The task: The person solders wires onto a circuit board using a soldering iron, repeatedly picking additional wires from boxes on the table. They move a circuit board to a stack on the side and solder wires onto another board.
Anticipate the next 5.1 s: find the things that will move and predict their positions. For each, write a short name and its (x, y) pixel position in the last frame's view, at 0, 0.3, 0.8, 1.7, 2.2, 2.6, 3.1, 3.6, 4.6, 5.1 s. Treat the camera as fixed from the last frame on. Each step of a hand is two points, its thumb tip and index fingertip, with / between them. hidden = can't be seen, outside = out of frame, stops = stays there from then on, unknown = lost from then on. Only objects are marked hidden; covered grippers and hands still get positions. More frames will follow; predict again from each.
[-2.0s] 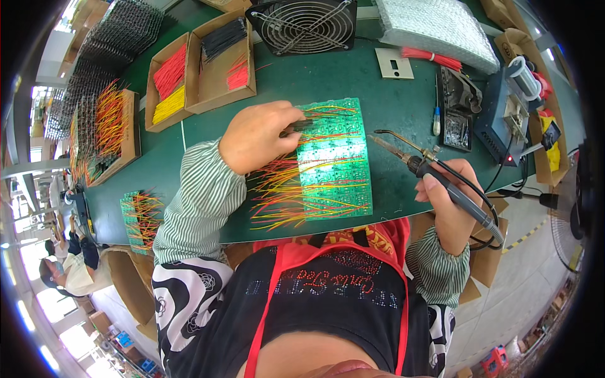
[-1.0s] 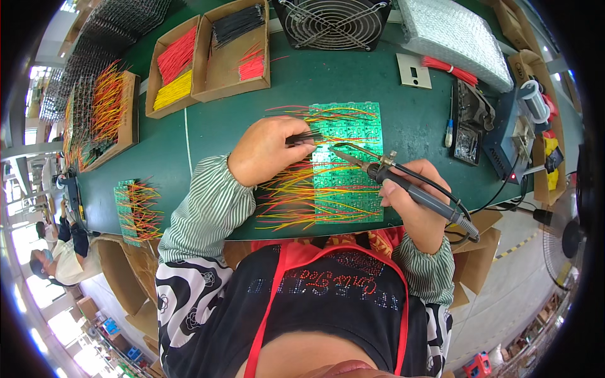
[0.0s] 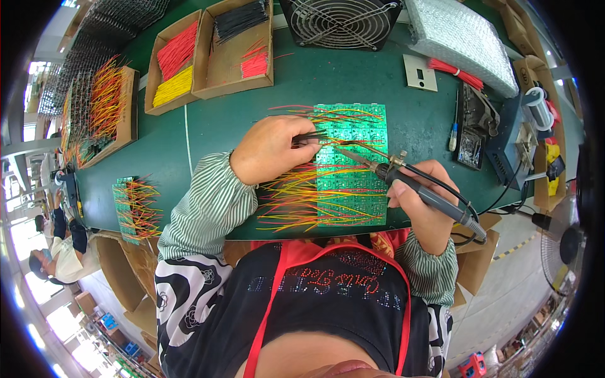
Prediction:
soldering iron: (410, 185) (420, 191) (419, 188) (432, 190) (436, 191) (438, 191) (442, 191) (449, 193) stops
bunch of black wires: (307, 139) (297, 132) (328, 141) (341, 140) (347, 140) (347, 140) (348, 138) (368, 138) stops
left hand: (316, 148)/(308, 141) (300, 132)/(293, 125) (332, 148)/(324, 143) (311, 124)/(305, 118) (351, 150)/(343, 141) (356, 147)/(343, 140) (353, 149)/(343, 140) (369, 148)/(361, 138) stops
right hand: (393, 186)/(400, 175) (405, 192)/(411, 181) (407, 184)/(411, 177) (419, 189)/(425, 182) (426, 187)/(430, 181) unknown

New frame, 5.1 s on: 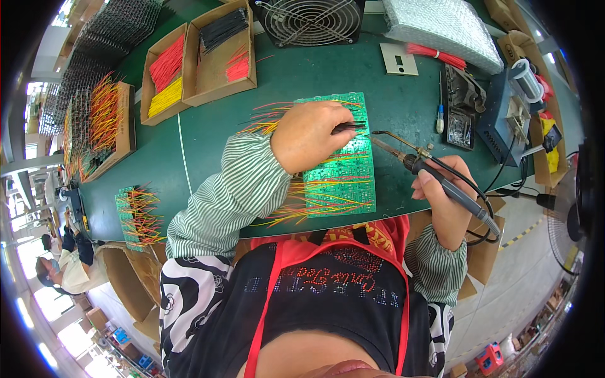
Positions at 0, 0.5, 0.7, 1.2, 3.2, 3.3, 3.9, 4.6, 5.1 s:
soldering iron: (435, 176) (439, 174) (442, 178) (438, 191) (402, 199) (403, 199) (408, 199) (410, 196) (422, 199)
bunch of black wires: (349, 127) (349, 129) (348, 129) (293, 135) (293, 158) (287, 155) (313, 158) (315, 156) (317, 154)
left hand: (351, 136)/(344, 127) (351, 138)/(344, 129) (350, 137)/(345, 129) (299, 141)/(295, 132) (298, 161)/(291, 156) (292, 156)/(287, 151) (319, 164)/(311, 160) unknown
right hand: (423, 173)/(427, 167) (427, 172)/(432, 165) (433, 175)/(436, 169) (428, 189)/(433, 182) (385, 202)/(392, 190) (385, 202)/(393, 191) (393, 201)/(400, 191) (394, 198)/(402, 188) (409, 199)/(415, 190)

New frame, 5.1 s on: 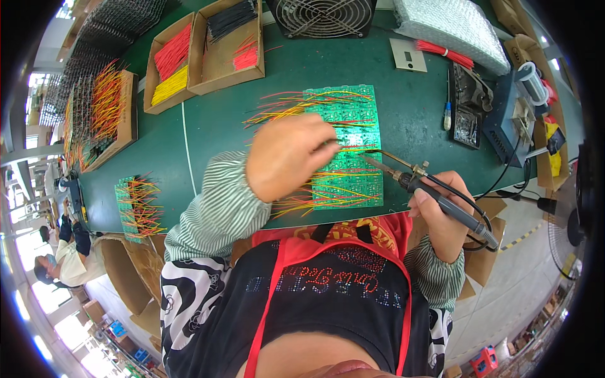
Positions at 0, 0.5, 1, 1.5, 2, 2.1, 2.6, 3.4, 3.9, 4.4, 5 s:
soldering iron: (430, 194) (427, 190) (436, 195) (447, 199) (443, 196) (442, 195) (440, 194) (433, 218) (406, 220) (399, 214) (396, 211)
bunch of black wires: (326, 145) (340, 148) (337, 146) (362, 146) (358, 145) (358, 145) (357, 145) (322, 183) (298, 172) stops
left hand: (333, 146)/(326, 140) (343, 155)/(336, 148) (338, 149)/(332, 142) (359, 153)/(355, 145) (360, 153)/(352, 146) (360, 153)/(352, 146) (360, 153)/(352, 145) (315, 186)/(311, 180) (310, 179)/(304, 171) stops
right hand: (417, 193)/(423, 185) (412, 189)/(420, 181) (425, 195)/(431, 187) (436, 196)/(441, 190) (433, 192)/(438, 187) (432, 192)/(437, 186) (429, 193)/(436, 187) (417, 219)/(427, 208) (391, 220)/(400, 210) (383, 216)/(391, 208) (380, 213)/(388, 205)

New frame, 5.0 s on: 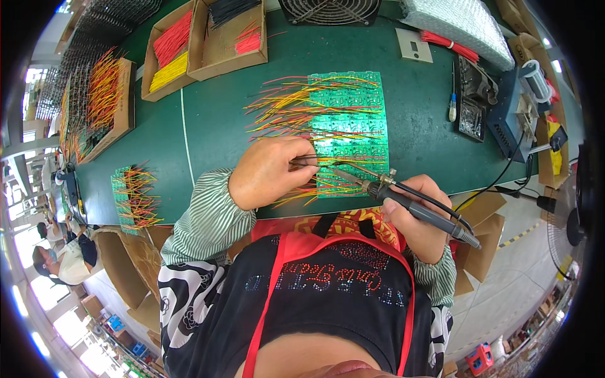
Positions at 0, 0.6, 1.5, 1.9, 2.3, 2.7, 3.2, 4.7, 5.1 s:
soldering iron: (403, 200) (415, 204) (420, 203) (426, 207) (435, 209) (434, 206) (439, 209) (452, 212) (453, 222)
bunch of black wires: (303, 161) (302, 161) (323, 161) (323, 161) (333, 162) (346, 162) (344, 162) hidden (333, 155)
left hand: (313, 171)/(309, 163) (312, 170)/(306, 163) (331, 167)/(324, 161) (330, 168)/(324, 162) (320, 142)/(317, 136) (350, 168)/(347, 160) (350, 168)/(347, 161) unknown
right hand: (387, 202)/(395, 194) (399, 206)/(408, 197) (404, 206)/(411, 196) (412, 209)/(420, 199) (421, 211)/(428, 201) (419, 208)/(427, 199) (425, 210)/(433, 202) (441, 209)/(449, 202) (443, 221)/(451, 213)

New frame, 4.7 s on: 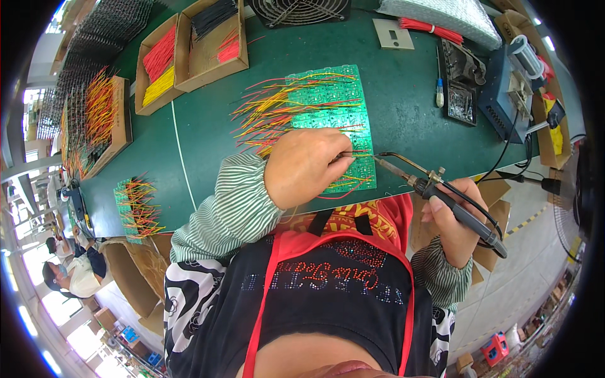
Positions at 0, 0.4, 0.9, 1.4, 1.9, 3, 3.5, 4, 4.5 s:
soldering iron: (444, 200) (447, 211) (437, 229) (398, 230) (391, 221) (418, 229) (410, 222) (424, 217) (449, 189)
bunch of black wires: hidden (315, 153) (303, 170) (293, 186) (295, 185) (326, 181) (324, 185) (325, 182) hidden
right hand: (432, 199)/(440, 191) (436, 211)/(444, 202) (423, 229)/(434, 220) (378, 235)/(389, 221) (371, 224)/(383, 211) (400, 231)/(410, 221) (392, 223)/(401, 214) (410, 221)/(417, 209) (441, 190)/(449, 180)

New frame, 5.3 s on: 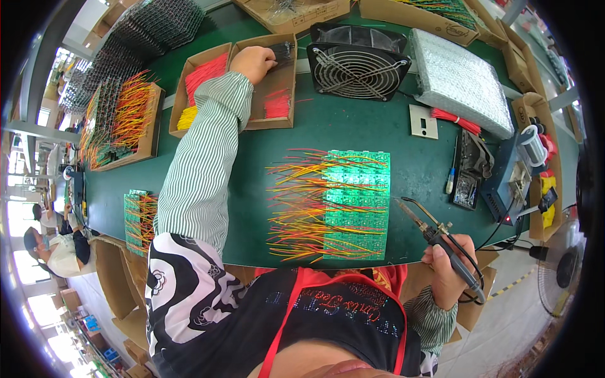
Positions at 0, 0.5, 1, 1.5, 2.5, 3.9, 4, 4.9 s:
soldering iron: (442, 245) (440, 251) (439, 257) (439, 261) (440, 257) (430, 299) (429, 300) (416, 292)
few black wires: hidden hidden hidden hidden (269, 75) (357, 256) (358, 253) (342, 250)
left hand: (274, 65)/(271, 61) (273, 64)/(269, 62) (269, 63)/(266, 60) (265, 65)/(261, 62) (268, 77)/(261, 73) (349, 259)/(344, 254) (348, 257)/(344, 252) (346, 254)/(341, 248)
right hand: (435, 247)/(445, 240) (435, 251)/(442, 245) (431, 258)/(441, 251) (431, 262)/(441, 255) (433, 258)/(442, 250) (418, 298)/(429, 289) (415, 299)/(426, 290) (403, 292)/(412, 284)

